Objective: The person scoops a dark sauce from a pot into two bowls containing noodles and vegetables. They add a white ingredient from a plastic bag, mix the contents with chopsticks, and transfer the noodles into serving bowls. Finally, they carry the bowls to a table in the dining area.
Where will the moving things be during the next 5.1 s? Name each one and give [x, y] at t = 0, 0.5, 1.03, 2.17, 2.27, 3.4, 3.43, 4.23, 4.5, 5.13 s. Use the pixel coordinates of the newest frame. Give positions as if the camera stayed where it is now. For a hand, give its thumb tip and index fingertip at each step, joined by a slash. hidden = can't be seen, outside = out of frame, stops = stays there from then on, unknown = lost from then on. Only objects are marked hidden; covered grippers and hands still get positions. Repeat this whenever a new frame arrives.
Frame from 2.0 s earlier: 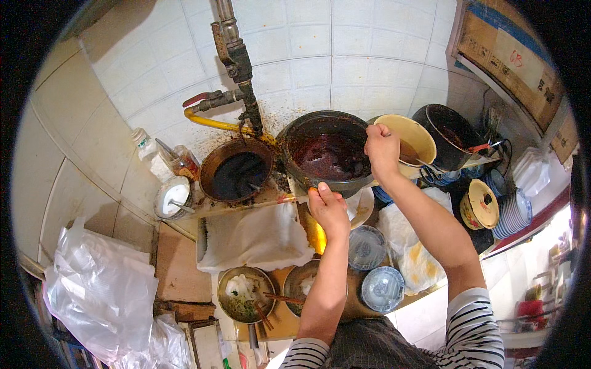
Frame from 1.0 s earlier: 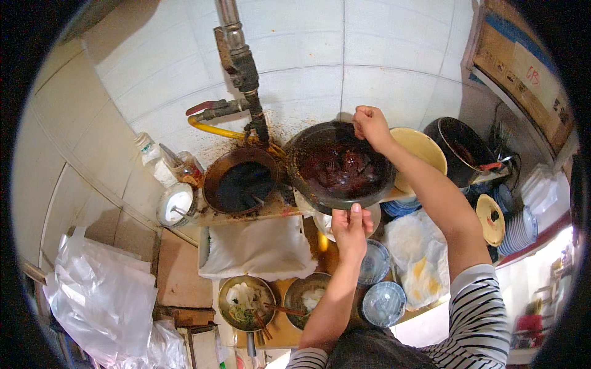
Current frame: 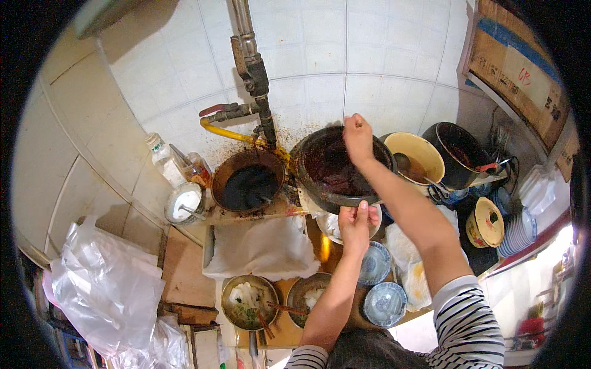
metal ladle with orange handle: [373, 172] [371, 164] [368, 169] [372, 167] [368, 167] [372, 165] [374, 161] [367, 166] [362, 166] [362, 159]
left hand: [363, 202]/[362, 202] [359, 201]/[359, 202] [355, 202]/[355, 201] stops
right hand: [345, 120]/[349, 131] [358, 160]/[375, 170] [360, 169]/[372, 167] [370, 172]/[368, 169] [364, 174]/[364, 173] [373, 154]/[372, 159] [373, 151]/[373, 157] [369, 151]/[367, 160] [362, 153]/[362, 163] [367, 143]/[366, 154]

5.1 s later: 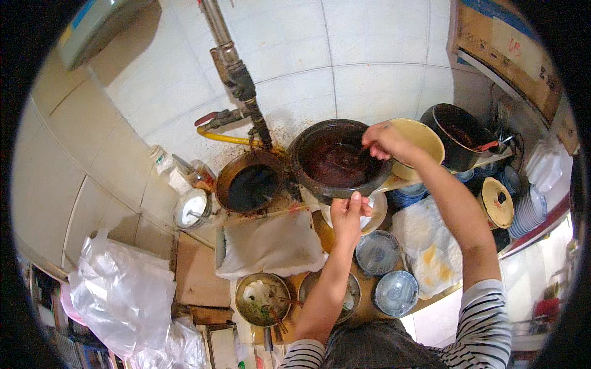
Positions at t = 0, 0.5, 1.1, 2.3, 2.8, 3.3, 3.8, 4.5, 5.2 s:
metal ladle with orange handle: [364, 149] [353, 151] [380, 156] [347, 162] [353, 142] [379, 151] [340, 157] [370, 149] [359, 152]
left hand: [356, 193]/[359, 195] [358, 193]/[361, 195] [359, 193]/[362, 196] [360, 192]/[364, 197] [361, 192]/[364, 196] [359, 193]/[363, 197] [360, 192]/[365, 198] [355, 229]/[357, 232] [323, 298]/[324, 296]
right hand: [367, 134]/[368, 144] [360, 136]/[359, 145] [376, 141]/[377, 150] [353, 158]/[353, 165] [351, 133]/[352, 139] [377, 141]/[380, 147] [343, 156]/[343, 163] [367, 137]/[370, 146] [363, 139]/[364, 147]

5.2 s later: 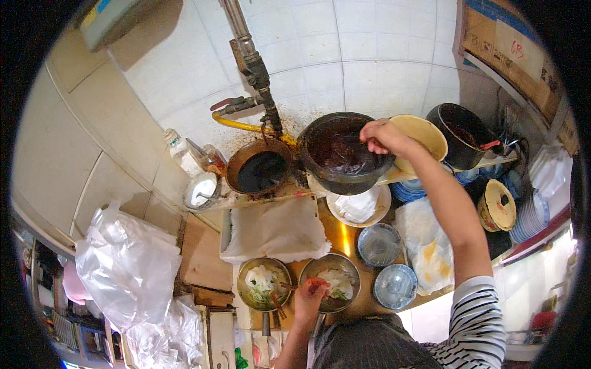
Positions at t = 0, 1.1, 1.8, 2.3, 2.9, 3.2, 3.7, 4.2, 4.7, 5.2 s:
metal ladle with orange handle: [364, 142] [358, 137] [389, 135] [356, 153] [351, 139] [372, 147] [341, 139] [377, 128] [382, 148] [379, 150]
larger steel noodle bowl with handle: [331, 282] [331, 282] [331, 282] [331, 282] [331, 281] [332, 281] [327, 283] [327, 278] [325, 274] [324, 271]
left hand: [323, 284]/[324, 282] [294, 292]/[300, 287] [307, 320]/[307, 319] [320, 313]/[321, 310] [330, 317]/[322, 305] [328, 320]/[321, 311] [327, 322]/[317, 312] [326, 321]/[316, 312] [325, 319]/[320, 311] [323, 317]/[318, 307]
right hand: [367, 130]/[369, 137] [363, 123]/[364, 131] [388, 123]/[390, 130] [360, 143]/[360, 151] [350, 135]/[350, 140] [374, 139]/[373, 146] [341, 136]/[341, 144] [375, 120]/[376, 127] [384, 137]/[385, 144] [382, 137]/[383, 144]

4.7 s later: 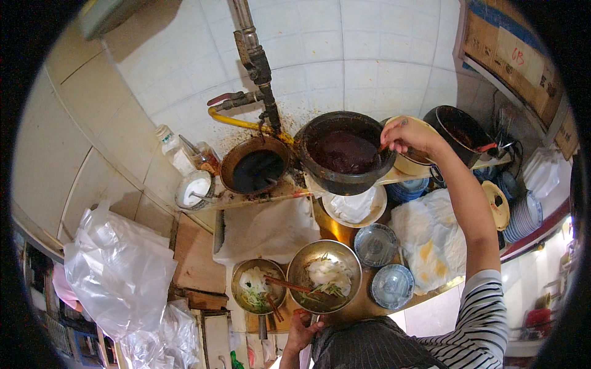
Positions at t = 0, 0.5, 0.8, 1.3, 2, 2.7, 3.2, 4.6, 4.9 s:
metal ladle with orange handle: [381, 149] [379, 151] [357, 148] [384, 146] [356, 131] [352, 149] [374, 147] [357, 143] [350, 143]
larger steel noodle bowl with handle: [324, 276] [322, 273] [324, 267] [328, 266] [322, 266] [323, 266] [316, 265] [325, 289] [327, 288]
left hand: [323, 322]/[318, 314] [321, 320]/[315, 309] [321, 315]/[314, 305] [323, 315]/[313, 302] [322, 312]/[317, 305] [321, 314]/[309, 299] [316, 313]/[303, 300] [336, 335]/[326, 325] [336, 336]/[324, 327]
right hand: [383, 138]/[384, 145] [381, 138]/[382, 145] [364, 141]/[363, 145] [384, 133]/[385, 140] [355, 119]/[356, 125] [358, 143]/[357, 148] [372, 145]/[371, 146] [356, 140]/[356, 140] [346, 138]/[350, 145]

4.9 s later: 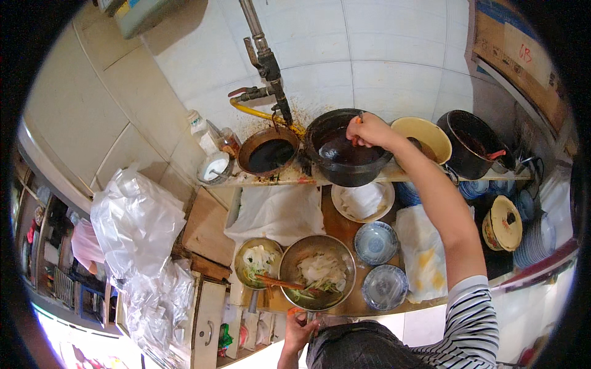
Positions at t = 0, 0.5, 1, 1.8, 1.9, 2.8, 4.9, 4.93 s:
metal ladle with orange handle: [354, 137] [366, 138] [350, 135] [362, 144] [358, 139] [370, 137] [365, 148] [365, 145]
larger steel noodle bowl with handle: [318, 272] [309, 270] [306, 266] [320, 254] [321, 253] [330, 217] [325, 206] [325, 205]
left hand: [317, 322]/[308, 310] [304, 317]/[296, 303] [300, 312]/[296, 300] [313, 304]/[302, 290] [314, 303]/[302, 289] [320, 268]/[313, 258] [317, 254]/[309, 248] [318, 255]/[311, 248]
right hand: [349, 132]/[354, 139] [365, 134]/[369, 137] [355, 125]/[355, 131] [366, 132]/[365, 139] [365, 131]/[364, 136] [391, 120]/[388, 126] [423, 147]/[415, 147] [420, 144]/[412, 144]

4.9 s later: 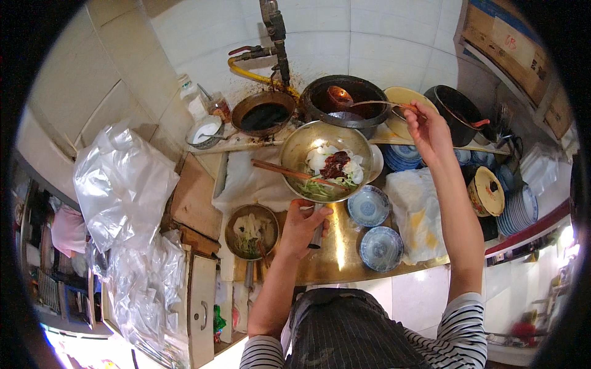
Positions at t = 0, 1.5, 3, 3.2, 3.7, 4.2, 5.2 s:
metal ladle with orange handle: [367, 102] [368, 101] [363, 114] [371, 102] [375, 119] hidden hidden
larger steel noodle bowl with handle: [326, 161] [330, 240] stops
smaller steel noodle bowl with gray handle: [252, 232] [249, 237] [328, 166] [316, 177] [242, 250] [207, 266] [207, 266]
left hand: [324, 208]/[315, 203] [250, 277]/[248, 276] [312, 220]/[310, 225] [304, 233]/[303, 238] [258, 280]/[253, 281] [176, 327]/[191, 302] [130, 337]/[126, 333]
right hand: [417, 103]/[410, 103] [391, 90]/[387, 93] [413, 115]/[405, 113] [405, 99]/[397, 101] [403, 113]/[400, 112] [275, 259]/[269, 261] [178, 290]/[174, 288]

